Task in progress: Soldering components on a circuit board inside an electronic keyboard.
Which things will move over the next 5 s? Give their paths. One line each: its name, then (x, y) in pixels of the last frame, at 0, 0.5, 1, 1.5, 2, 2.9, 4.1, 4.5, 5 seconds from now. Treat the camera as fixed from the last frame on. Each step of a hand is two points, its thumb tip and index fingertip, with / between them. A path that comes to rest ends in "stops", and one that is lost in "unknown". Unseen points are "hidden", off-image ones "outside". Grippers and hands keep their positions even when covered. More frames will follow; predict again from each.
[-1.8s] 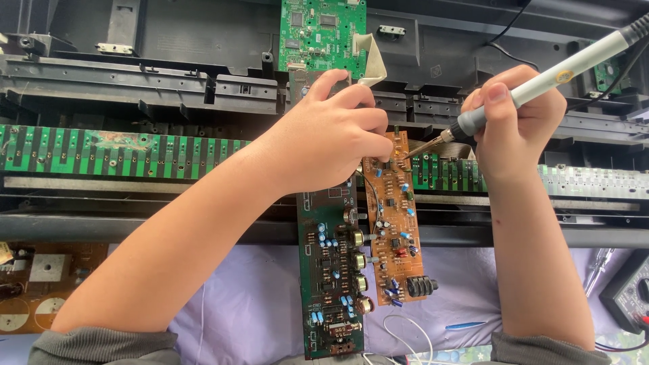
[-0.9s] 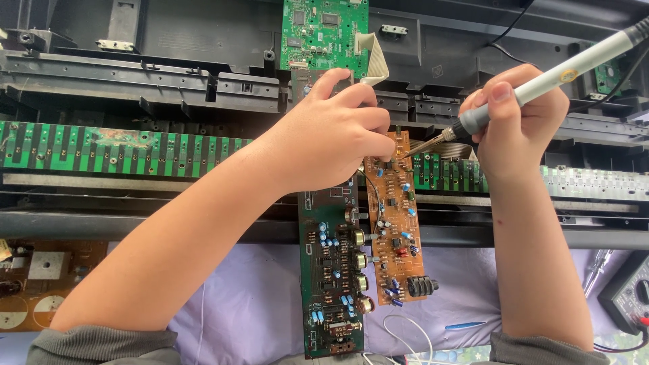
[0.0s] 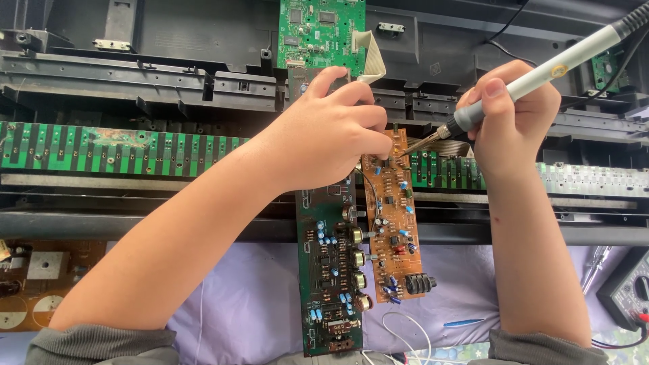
gray and white soldering iron: (522, 86) (522, 86) (530, 85) (525, 86) (521, 85) (553, 89) (544, 162) (549, 160) (539, 137)
right hand: (488, 77)/(477, 104) (487, 79)/(477, 105) (500, 77)/(483, 106) (492, 78)/(481, 106) (485, 80)/(475, 109) (530, 76)/(508, 108) (519, 149)/(495, 155) (525, 146)/(503, 155) (512, 121)/(491, 144)

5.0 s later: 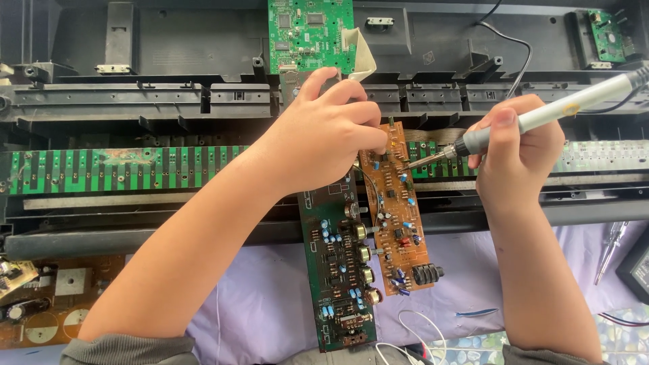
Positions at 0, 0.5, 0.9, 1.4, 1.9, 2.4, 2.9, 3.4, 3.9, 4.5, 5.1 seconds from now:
gray and white soldering iron: (534, 119) (534, 119) (539, 120) (533, 115) (537, 116) (535, 114) (540, 114) (538, 135) (540, 133) (537, 135) (524, 133)
right hand: (504, 106)/(486, 131) (507, 107)/(486, 131) (512, 106)/(493, 130) (506, 102)/(487, 129) (511, 104)/(491, 132) (509, 103)/(487, 130) (515, 103)/(495, 131) (507, 130)/(491, 145) (513, 132)/(492, 144) (507, 133)/(489, 144) (495, 134)/(475, 147)

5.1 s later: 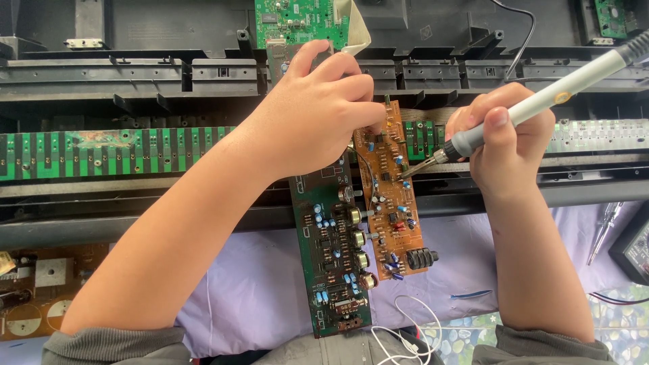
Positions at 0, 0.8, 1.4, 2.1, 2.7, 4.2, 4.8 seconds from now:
gray and white soldering iron: (526, 109) (534, 96) (534, 99) (542, 107) (515, 114) (520, 120) (514, 121)
right hand: (496, 110)/(473, 126) (505, 91)/(484, 117) (501, 97)/(483, 123) (507, 104)/(493, 130) (477, 120)/(470, 139) (480, 126)/(473, 144) (477, 130)/(467, 145)

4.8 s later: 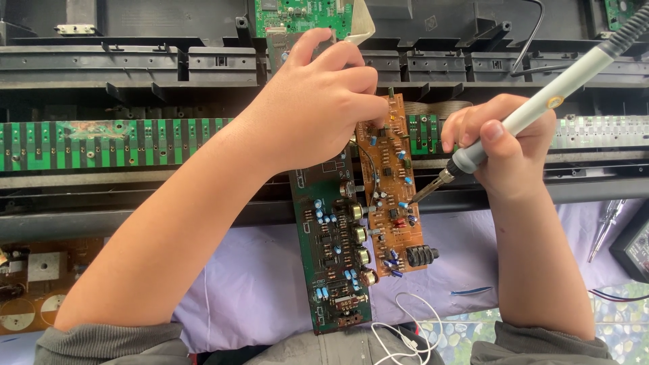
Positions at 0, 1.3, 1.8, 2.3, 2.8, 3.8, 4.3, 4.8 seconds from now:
gray and white soldering iron: (524, 116) (534, 113) (529, 115) (511, 119) (510, 117) (532, 135) (522, 136) (527, 139)
right hand: (485, 125)/(474, 140) (497, 120)/(480, 140) (489, 124)/(479, 143) (470, 138)/(461, 156) (470, 137)/(459, 155) (497, 139)/(478, 154) (487, 140)/(468, 162) (496, 137)/(469, 158)

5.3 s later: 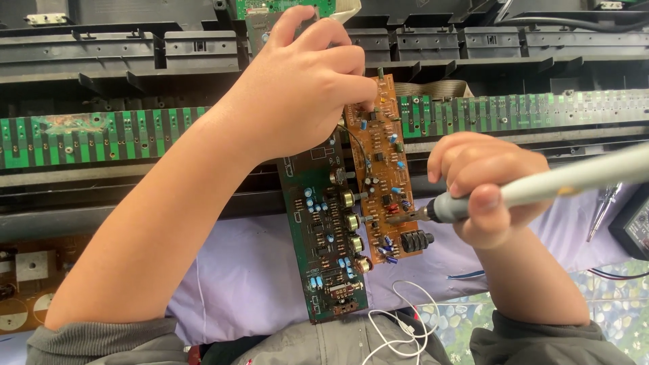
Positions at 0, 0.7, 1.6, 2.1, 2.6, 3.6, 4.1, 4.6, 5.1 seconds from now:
gray and white soldering iron: (527, 191) (516, 199) (492, 118) (485, 123) (488, 124) (485, 116) (481, 119) (481, 122) (482, 125)
left hand: (325, 84)/(356, 109) (327, 84)/(357, 107) (357, 265)/(357, 271) (250, 344)/(254, 313) (281, 319)/(280, 294) (309, 315)/(297, 297) unknown
right hand: (482, 187)/(461, 193) (466, 191)/(457, 199) (453, 130)/(443, 155) (447, 133)/(441, 156) (451, 133)/(442, 157) (444, 128)/(437, 155) (442, 130)/(432, 159) (447, 128)/(438, 152) (449, 133)/(441, 154)

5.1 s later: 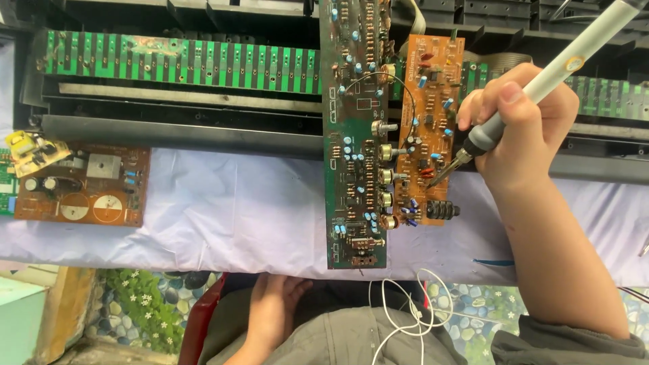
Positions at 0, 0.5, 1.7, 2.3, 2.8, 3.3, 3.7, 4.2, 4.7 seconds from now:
left hand: (285, 265)/(288, 259) (266, 257)/(253, 234) (252, 264)/(258, 253) (241, 262)/(248, 278) (247, 260)/(253, 252) (247, 260)/(256, 287) (247, 258)/(256, 286) (245, 257)/(255, 285) (245, 256)/(256, 281)

